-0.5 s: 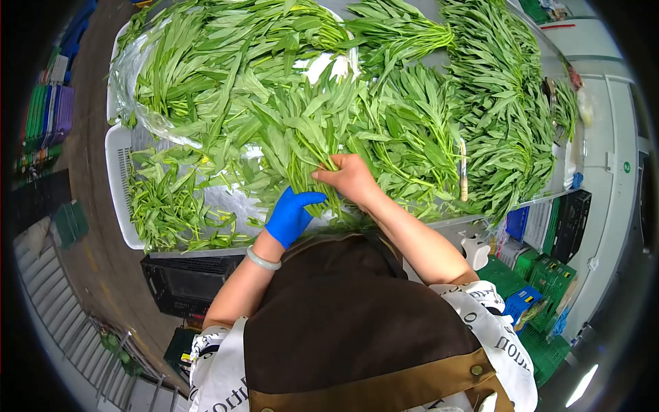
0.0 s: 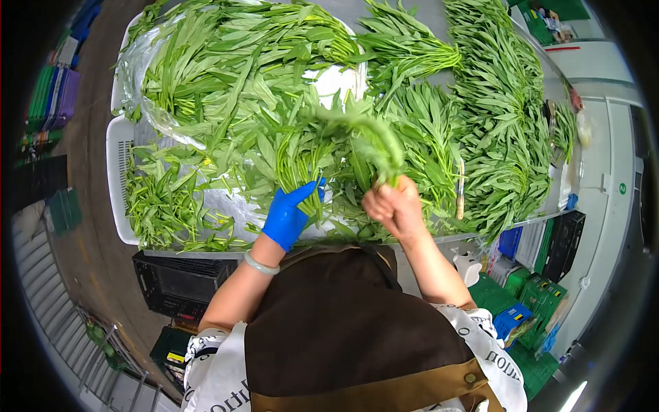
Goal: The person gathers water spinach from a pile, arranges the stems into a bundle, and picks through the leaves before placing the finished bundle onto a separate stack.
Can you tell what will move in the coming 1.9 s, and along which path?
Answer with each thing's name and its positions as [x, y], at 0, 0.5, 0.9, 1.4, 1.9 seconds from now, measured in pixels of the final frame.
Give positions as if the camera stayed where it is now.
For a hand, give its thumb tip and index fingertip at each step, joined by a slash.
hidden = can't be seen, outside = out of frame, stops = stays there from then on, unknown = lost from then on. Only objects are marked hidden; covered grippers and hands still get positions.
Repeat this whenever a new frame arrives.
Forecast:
bundle of water spinach: [297, 160] [308, 159] [312, 156] [298, 148] [287, 149]
left hand: [312, 189]/[311, 172] [318, 195]/[318, 181] [331, 205]/[329, 187] [321, 217]/[312, 188] [315, 206]/[309, 187]
right hand: [385, 184]/[377, 189] [329, 199]/[334, 191] [319, 226]/[337, 200] [344, 161]/[347, 153] [353, 213]/[363, 196]

